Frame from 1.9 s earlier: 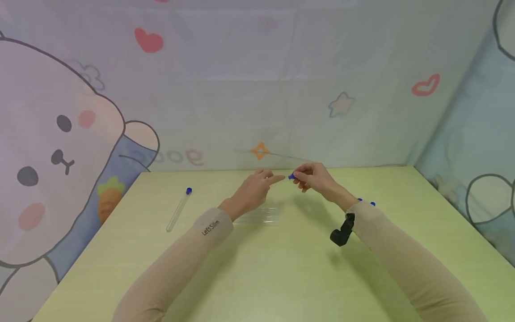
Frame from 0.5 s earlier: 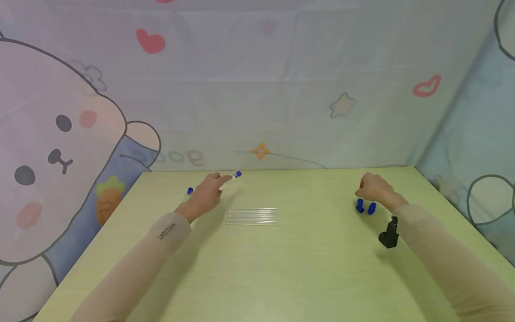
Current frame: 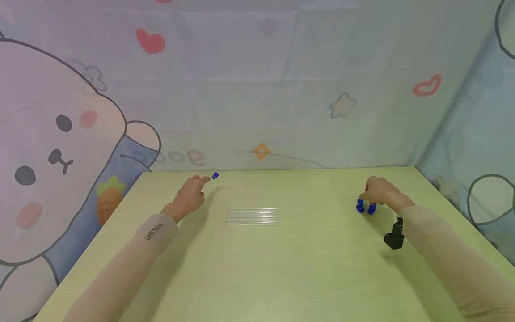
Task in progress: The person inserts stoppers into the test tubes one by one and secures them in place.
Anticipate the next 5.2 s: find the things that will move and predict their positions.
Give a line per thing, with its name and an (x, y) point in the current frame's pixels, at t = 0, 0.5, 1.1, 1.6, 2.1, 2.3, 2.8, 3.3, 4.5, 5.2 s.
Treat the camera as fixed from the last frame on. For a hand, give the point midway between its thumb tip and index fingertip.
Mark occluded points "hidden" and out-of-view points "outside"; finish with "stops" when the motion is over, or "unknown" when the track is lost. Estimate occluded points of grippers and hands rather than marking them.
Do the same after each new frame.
clear test tube: (206, 183) (194, 190) hidden hidden hidden hidden (187, 212) stops
blue stopper: (215, 175) (200, 184) (195, 190) stops
clear test tube: (253, 210) (253, 210) (253, 210) (253, 210) (253, 210) (253, 210) (253, 210) (253, 210) (261, 199) (263, 188)
blue stopper: (360, 202) (360, 202) (360, 202) (360, 202) (360, 203) (359, 203) hidden hidden hidden (337, 180)
left hand: (206, 185) (195, 191) (192, 198) (195, 195) (204, 195) (210, 194) (238, 193) (252, 202) (256, 197) (261, 190)
right hand: (354, 196) (355, 198) (357, 199) (355, 197) (350, 199) (349, 199) (349, 199) (348, 199) (346, 199) (327, 182)

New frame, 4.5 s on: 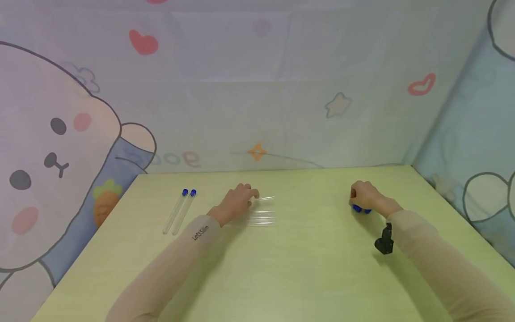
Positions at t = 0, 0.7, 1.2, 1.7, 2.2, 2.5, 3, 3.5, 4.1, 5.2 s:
clear test tube: (257, 199) (260, 189) (261, 188) (261, 188) (263, 187) (264, 188) (265, 188) (268, 188) (270, 189) (274, 188)
blue stopper: hidden (334, 180) (313, 182) (302, 184) (292, 187) (291, 188) (288, 189) (289, 188) stops
left hand: (253, 198) (258, 191) (259, 190) (260, 190) (262, 189) (262, 189) (264, 190) (267, 189) (269, 187) (275, 187)
right hand: (343, 198) (323, 182) (309, 182) (298, 184) (290, 187) (288, 188) (286, 188) (286, 187) (288, 186) (291, 184)

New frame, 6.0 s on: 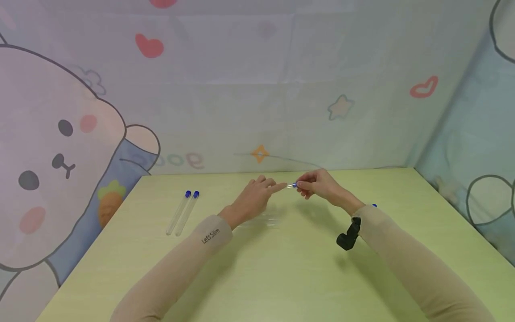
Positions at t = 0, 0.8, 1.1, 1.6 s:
clear test tube: (277, 188) (269, 188) (254, 186) (227, 183)
blue stopper: (295, 185) (286, 183) (270, 180) (240, 175)
left hand: (275, 187) (264, 187) (251, 186) (227, 185)
right hand: (292, 183) (295, 182) (301, 182) (318, 182)

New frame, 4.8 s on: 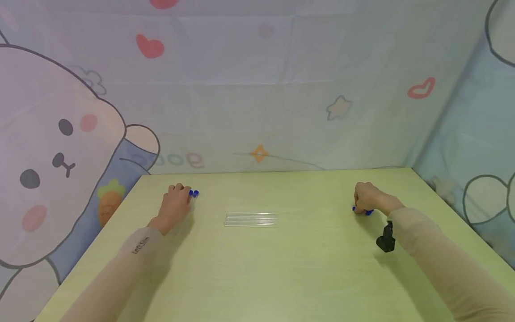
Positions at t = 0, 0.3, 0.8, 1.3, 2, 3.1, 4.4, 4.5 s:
clear test tube: (251, 215) (251, 215) (251, 215) (258, 213) (260, 195) (262, 193) stops
blue stopper: (355, 208) (354, 208) (354, 209) (355, 209) (352, 207) (307, 187) (286, 194) (287, 194)
left hand: (193, 192) (218, 195) (247, 205) (254, 208) (258, 196) (259, 193) (265, 195) (265, 195)
right hand: (348, 207) (349, 207) (349, 206) (349, 204) (347, 206) (304, 187) (285, 192) (285, 192)

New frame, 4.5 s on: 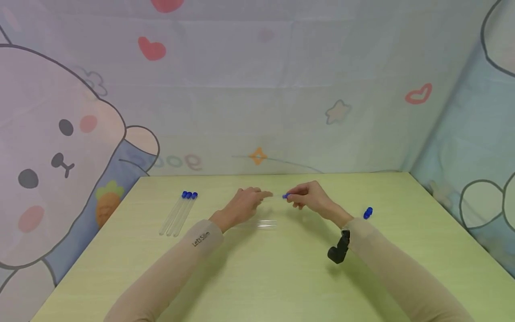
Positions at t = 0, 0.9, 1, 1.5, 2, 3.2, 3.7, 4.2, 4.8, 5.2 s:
clear test tube: (265, 195) (268, 197) (268, 197) (270, 195) (272, 195) (242, 190) (222, 185) (196, 184) (172, 195) (169, 204)
blue stopper: (286, 196) (285, 195) (286, 194) (287, 193) (288, 193) (257, 182) (235, 178) (204, 177) (180, 183) (178, 190)
left hand: (264, 197) (268, 196) (268, 196) (271, 196) (271, 196) (242, 189) (222, 186) (195, 187) (174, 193) (173, 198)
right hand: (284, 195) (283, 194) (283, 193) (285, 192) (287, 190) (323, 191) (327, 194) (341, 198) (362, 205) (363, 206)

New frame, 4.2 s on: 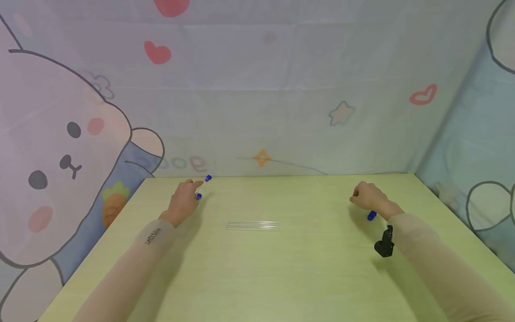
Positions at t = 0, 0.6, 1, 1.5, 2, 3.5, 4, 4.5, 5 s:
clear test tube: (200, 185) (176, 196) (174, 204) (175, 209) (176, 210) (172, 215) stops
blue stopper: (208, 178) (184, 184) (182, 191) (184, 195) stops
clear test tube: (253, 223) (253, 223) (253, 223) (253, 223) (253, 223) (253, 223) (263, 221) (261, 209) (262, 198)
blue stopper: (373, 213) hidden hidden hidden hidden hidden hidden hidden (350, 192)
left hand: (199, 188) (178, 194) (177, 199) (179, 203) (181, 201) (248, 211) (258, 214) (258, 207) (257, 199)
right hand: (345, 200) (366, 206) (368, 208) (368, 207) (366, 205) (366, 204) (366, 205) (362, 199) (341, 186)

